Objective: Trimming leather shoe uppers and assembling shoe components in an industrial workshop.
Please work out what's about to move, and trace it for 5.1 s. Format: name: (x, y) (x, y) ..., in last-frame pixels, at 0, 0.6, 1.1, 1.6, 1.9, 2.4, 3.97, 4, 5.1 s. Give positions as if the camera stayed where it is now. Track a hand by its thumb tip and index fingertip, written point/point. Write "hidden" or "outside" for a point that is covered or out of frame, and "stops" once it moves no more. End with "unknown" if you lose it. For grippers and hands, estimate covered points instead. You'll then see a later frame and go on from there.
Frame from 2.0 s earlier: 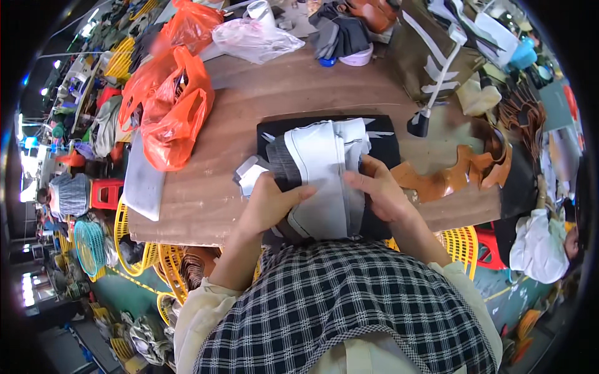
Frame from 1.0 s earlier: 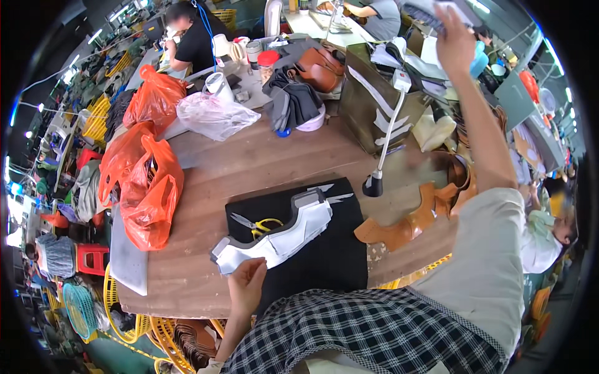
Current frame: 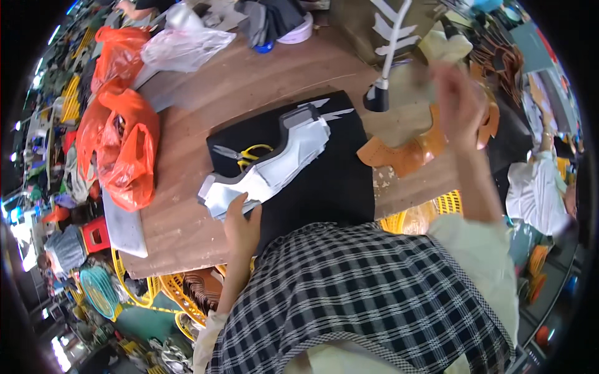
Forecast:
white shoe lining with gray trim and blue patterned reverse: (270, 174) (282, 175) (302, 177) (295, 163) (290, 161) (319, 141) (319, 141) (319, 141) (284, 184)
pile of brown leather shoe uppers: (487, 120) (487, 120) (487, 120) (487, 120) (487, 120) (511, 117) (499, 120) (499, 126) (422, 144)
long brown leather shoe upper: (414, 153) (414, 153) (414, 153) (414, 153) (414, 153) (414, 153) (418, 146) (419, 146) (385, 156)
left hand: (256, 207)/(244, 195) (278, 188)/(275, 162) (283, 198)/(286, 175) (274, 206)/(264, 203) (279, 167)/(264, 141) (404, 165)/(413, 143) (382, 173)/(396, 149) (382, 170)/(396, 147) (288, 212)/(279, 190)
right hand: (437, 81)/(441, 78) (370, 176)/(370, 169) (301, 169)/(294, 168) (375, 165)/(374, 161) (479, 142)/(476, 145) (480, 122)/(472, 128) (487, 130)/(481, 123) (487, 139)/(481, 132) (319, 207)/(316, 196)

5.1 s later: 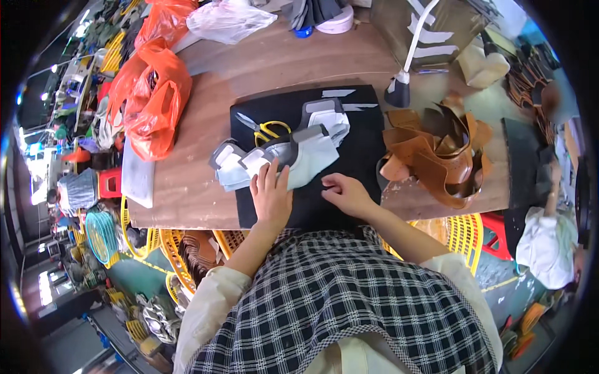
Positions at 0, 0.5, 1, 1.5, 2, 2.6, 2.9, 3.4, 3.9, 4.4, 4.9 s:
white shoe lining with gray trim and blue patterned reverse: (290, 161) (290, 150) (306, 190) (323, 178) (313, 173) (316, 186) (312, 178) (307, 186) (310, 197) (309, 184) (309, 184)
red plastic stool: (371, 243) (371, 243) (371, 243) (371, 243) (371, 243) (371, 243) (371, 243) (371, 243) (339, 270) hidden hidden
left hand: (290, 192)/(286, 167) (272, 225)/(274, 199) (285, 241)/(297, 222) (294, 239)/(303, 223) (302, 214)/(309, 198) (261, 215)/(262, 192) (272, 197)/(271, 184) (269, 203)/(262, 190) (262, 208)/(258, 195) (274, 206)/(273, 186) (285, 227)/(274, 211)
right hand: (322, 194)/(323, 183) (288, 180)/(279, 175) (311, 214)/(291, 206) (323, 175)/(309, 170) (327, 171)/(310, 177) (358, 154)/(353, 149) (347, 154)/(346, 151) (360, 225)/(361, 225) (356, 268)/(354, 281) (370, 234)/(371, 232) (422, 215)/(427, 217)

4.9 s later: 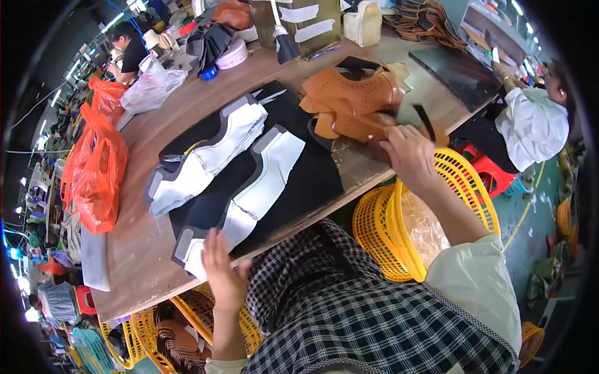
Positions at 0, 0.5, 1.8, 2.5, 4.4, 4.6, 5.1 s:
white shoe lining with gray trim and blue patterned reverse: (248, 204) (248, 204) (263, 278) (253, 255) (263, 219) stops
brown perforated leather shoe upper: (393, 129) (339, 143) (240, 271) (247, 275) (274, 238) stops
pile of brown leather shoe uppers: (356, 95) (356, 95) (356, 95) (356, 95) (358, 101) (343, 110) (343, 110)
left hand: (243, 257)/(218, 234) (215, 251)/(193, 238) (194, 279)/(205, 272) (220, 280)/(219, 274) (255, 297)/(246, 294) (258, 294)/(248, 291) (261, 293)/(252, 289)
right hand: (387, 144)/(393, 140) (328, 126)/(336, 128) (242, 258)/(258, 240) (271, 253)/(278, 239) (361, 77)/(366, 72) (306, 185)/(307, 184) (299, 188)/(289, 199)

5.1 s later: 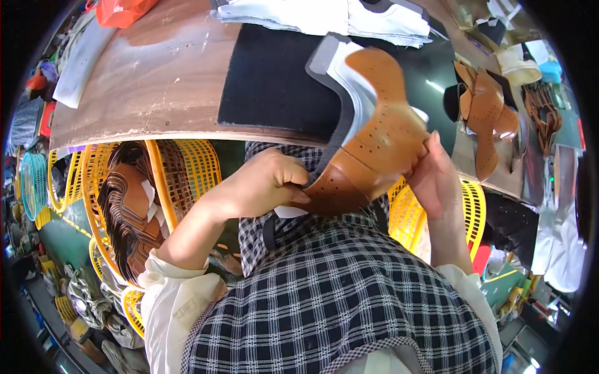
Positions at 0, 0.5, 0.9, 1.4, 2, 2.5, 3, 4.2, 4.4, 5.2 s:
white shoe lining with gray trim and blue patterned reverse: (348, 117) (354, 125) (329, 137) (336, 144) (340, 131) (334, 124) (372, 115) (405, 186) (415, 164) (350, 107)
brown perforated leather shoe upper: (373, 150) (374, 179) (344, 158) (354, 158) (360, 140) (363, 137) (373, 161) (375, 173) (372, 174) (336, 138)
left hand: (302, 200)/(295, 189) (295, 198)/(291, 188) (270, 214)/(265, 204) (292, 203)/(288, 193) (325, 190)/(329, 178) (342, 167)/(333, 171) (352, 151)/(365, 160) (358, 208)/(333, 200) (334, 227)/(330, 204) (331, 134)/(335, 107)
right hand: (435, 131)/(407, 127) (428, 155)/(397, 122) (369, 123)/(360, 112) (377, 132)/(371, 116) (370, 140)/(360, 124) (363, 133)/(361, 123) (395, 143)/(392, 124) (411, 134)/(387, 119) (419, 110)/(390, 92) (384, 149)/(381, 117)

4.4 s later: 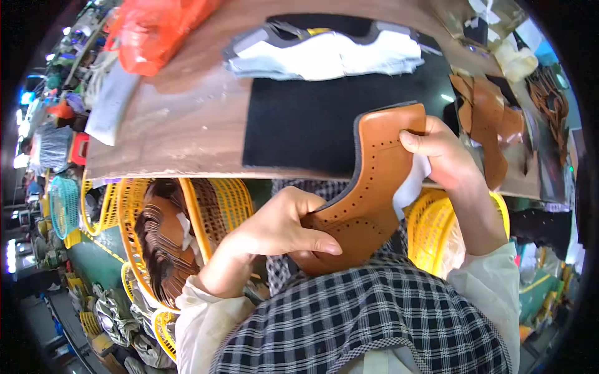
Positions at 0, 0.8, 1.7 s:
white shoe lining with gray trim and blue patterned reverse: (408, 187) (351, 143) (347, 143)
brown perforated leather shoe upper: (370, 201) (341, 172) hidden
left hand: (339, 249)/(337, 230) (338, 168)/(337, 144) (336, 183)/(341, 157)
right hand: (406, 137)/(382, 124) (386, 176)/(380, 147) (398, 192)/(391, 157)

